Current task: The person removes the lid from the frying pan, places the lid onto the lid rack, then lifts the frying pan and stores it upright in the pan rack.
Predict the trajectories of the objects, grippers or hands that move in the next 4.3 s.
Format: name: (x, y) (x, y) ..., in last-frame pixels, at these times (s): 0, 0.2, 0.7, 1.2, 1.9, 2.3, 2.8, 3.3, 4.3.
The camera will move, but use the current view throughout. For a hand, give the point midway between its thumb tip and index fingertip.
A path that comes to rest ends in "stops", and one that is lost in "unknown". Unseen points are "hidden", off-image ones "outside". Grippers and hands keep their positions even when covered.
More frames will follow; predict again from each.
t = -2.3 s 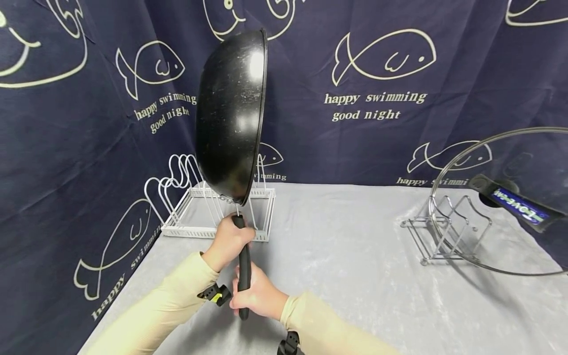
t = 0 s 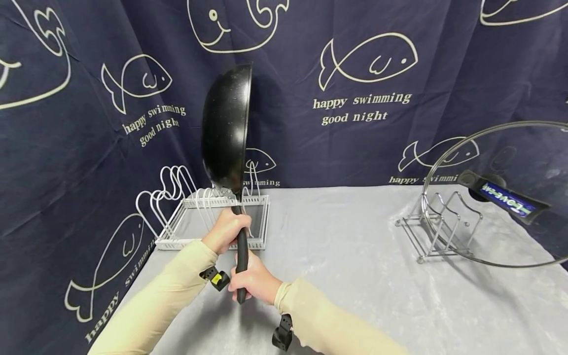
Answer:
black frying pan: (227, 137) (233, 141) (235, 146) (234, 150) (238, 158) (239, 166) (241, 169) (242, 173) (241, 180)
left hand: (252, 224) (253, 225) (254, 230) (255, 234) (256, 241) (257, 247) (258, 250) (260, 254) (259, 258)
right hand: (235, 276) (237, 276) (236, 281) (239, 287) (238, 295) (239, 300) (241, 302) (243, 304) (243, 308)

